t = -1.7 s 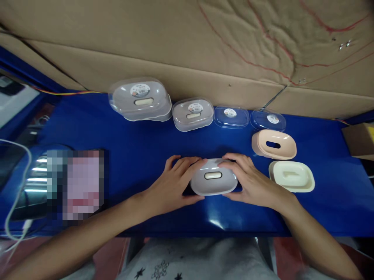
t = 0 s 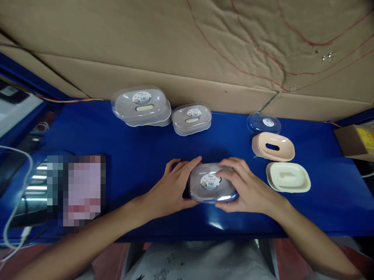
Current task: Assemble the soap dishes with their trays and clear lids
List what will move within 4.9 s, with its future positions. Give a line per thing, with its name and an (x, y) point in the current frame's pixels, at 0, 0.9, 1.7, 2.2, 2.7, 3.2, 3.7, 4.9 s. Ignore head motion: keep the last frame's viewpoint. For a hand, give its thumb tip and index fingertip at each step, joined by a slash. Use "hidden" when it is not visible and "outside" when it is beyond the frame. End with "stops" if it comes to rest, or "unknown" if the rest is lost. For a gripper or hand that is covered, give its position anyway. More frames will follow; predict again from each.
clear lid with sticker: (213, 184) (214, 185) (230, 124) stops
grey slotted soap tray: (213, 185) (214, 187) (231, 127) stops
peach slotted soap tray: (273, 147) (273, 147) (273, 147) (273, 147) (273, 147) (268, 145) hidden (219, 187)
cream soap dish base: (288, 177) (288, 177) (288, 177) (302, 171) (296, 171) (223, 175) (215, 181) (220, 183)
left hand: (201, 202)/(202, 159) (204, 207)/(208, 164) (198, 189)/(209, 171) (198, 189)/(208, 173) (197, 188)/(207, 174) (200, 196)/(210, 182) (199, 197)/(210, 168) (205, 214)/(193, 156)
right hand: (217, 202)/(216, 177) (223, 203)/(216, 177) (226, 172)/(223, 158) (252, 166)/(260, 168) (250, 171)/(254, 170) (260, 160)/(256, 148) unknown

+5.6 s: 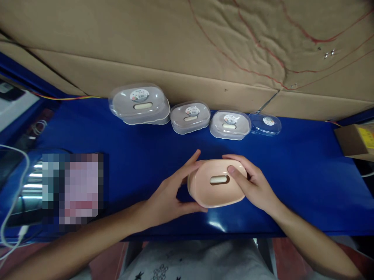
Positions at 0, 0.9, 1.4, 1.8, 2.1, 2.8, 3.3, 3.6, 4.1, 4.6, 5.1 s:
clear lid with sticker: (265, 124) (263, 128) (284, 130) (217, 186) (213, 186) (210, 185) (206, 172) (210, 169) (286, 117) (269, 126) (264, 125)
peach slotted soap tray: (217, 183) (208, 176) (209, 177) (209, 180) (210, 183) (209, 184) (206, 173) (209, 169) (284, 120) (267, 128) (263, 129)
cream soap dish base: (218, 180) (208, 175) (208, 176) (208, 178) (208, 180) (206, 182) (200, 171) (204, 168) (282, 121) (266, 129) (265, 131)
left hand: (205, 214)/(199, 159) (196, 169)/(202, 164) (193, 170)/(201, 164) (188, 174)/(202, 164) (187, 176)/(202, 166) (195, 183)/(202, 168) (187, 174)/(195, 158) (194, 170)/(199, 159) (192, 166)/(195, 162) (187, 169)/(193, 158) (188, 173)/(193, 164)
right hand: (228, 167)/(222, 158) (256, 138)/(269, 124) (265, 144)/(290, 117) (219, 210)/(219, 174) (217, 208)/(217, 170) (216, 214)/(213, 172) (232, 167)/(222, 153) (231, 165)/(228, 152) (306, 121)/(301, 127) (286, 126)/(283, 130) (256, 133)/(265, 115)

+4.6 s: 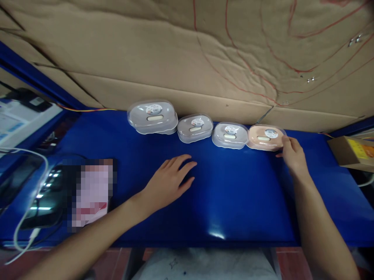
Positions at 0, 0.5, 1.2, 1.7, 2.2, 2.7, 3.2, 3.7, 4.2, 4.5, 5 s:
clear lid with sticker: (195, 127) (195, 127) (187, 150) (207, 191) (191, 148) (192, 140) stops
grey slotted soap tray: (195, 130) (195, 130) (187, 154) (207, 193) (214, 207) (208, 191) (209, 188) (221, 180) (208, 173) (188, 167) (191, 166)
cream soap dish base: hidden hidden hidden (211, 189) (214, 203) (208, 188) (210, 187) (199, 191) (224, 234) (219, 226) (211, 212)
left hand: (192, 176)/(197, 165) (193, 179)/(198, 171) (184, 164)/(179, 146) (192, 169)/(213, 179) (205, 183)/(213, 188) (192, 170)/(203, 178) (191, 168)/(209, 175) (190, 170)/(209, 174) (208, 198)/(216, 212) (207, 193)/(217, 205) (205, 191)/(215, 196)
right hand: (282, 136)/(280, 140) (254, 142)/(262, 127) (191, 166)/(183, 140) (199, 229)/(208, 172) (189, 161)/(190, 139) (205, 179)/(196, 153) (209, 217)/(208, 179) (229, 208)/(225, 171) (209, 191)/(207, 165) (194, 185)/(187, 162) (224, 222)/(220, 199)

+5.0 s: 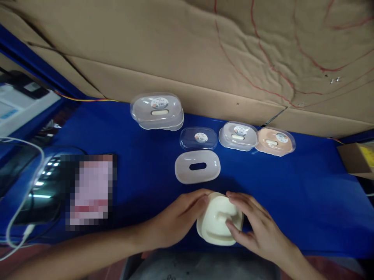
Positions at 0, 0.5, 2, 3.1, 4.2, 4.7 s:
clear lid with sticker: (238, 134) (238, 134) (241, 136) (235, 143) (237, 141) (237, 141)
grey slotted soap tray: (238, 137) (238, 137) (239, 139) (214, 204) (238, 170) (242, 168)
cream soap dish base: hidden hidden (229, 145) (213, 201) (212, 213) (224, 267)
cream soap dish base: (220, 219) (216, 216) (204, 203) stops
left hand: (213, 195)/(222, 200) (203, 196)/(218, 187) (206, 191)/(215, 180) (193, 166)/(215, 176) (199, 172)/(223, 185) (213, 213)/(241, 243)
right hand: (230, 228)/(227, 204) (212, 241)/(212, 196) (237, 155)/(239, 121) (233, 161)/(233, 129) (235, 184)/(229, 163) (237, 245)/(221, 211)

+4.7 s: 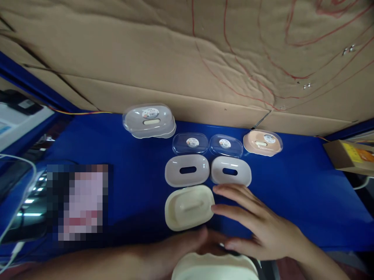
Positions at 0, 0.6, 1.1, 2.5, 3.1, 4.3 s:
cream soap dish base: (215, 268) (210, 256) (237, 207) (236, 203) stops
smartphone with pink screen: (85, 202) (85, 202) (85, 202) (98, 181) (108, 184) (116, 188)
left hand: (202, 216)/(231, 243) (208, 215)/(224, 232) (196, 229)/(214, 219) (131, 186)/(108, 158) (123, 177)/(97, 150) (215, 224)/(222, 218)
right hand: (226, 246)/(210, 213) (231, 267)/(212, 244) (243, 224)/(232, 205) (274, 161)/(277, 144) (269, 159)/(274, 140) (260, 154)/(269, 137)

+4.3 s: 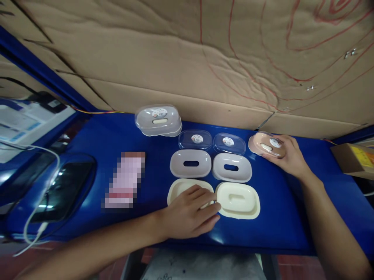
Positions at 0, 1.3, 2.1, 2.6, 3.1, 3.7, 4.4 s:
clear lid with sticker: (268, 144) (264, 146) (260, 147) stops
peach slotted soap tray: (266, 146) (215, 197) (219, 205) (283, 172) (269, 173) (267, 170) (267, 170)
cream soap dish base: (265, 148) (215, 195) (218, 203) (218, 203) (219, 206) (244, 212) (277, 204)
left hand: (216, 218)/(223, 213) (198, 171)/(218, 178) (203, 174)/(224, 185) (201, 175)/(223, 181) (203, 175)/(225, 183) (207, 182)/(231, 201) (196, 181)/(202, 163)
right hand: (263, 155)/(272, 138) (261, 157)/(268, 140) (223, 241)/(214, 194) (284, 187)/(286, 160) (271, 184)/(269, 161) (253, 230)/(246, 208) (279, 220)/(275, 201)

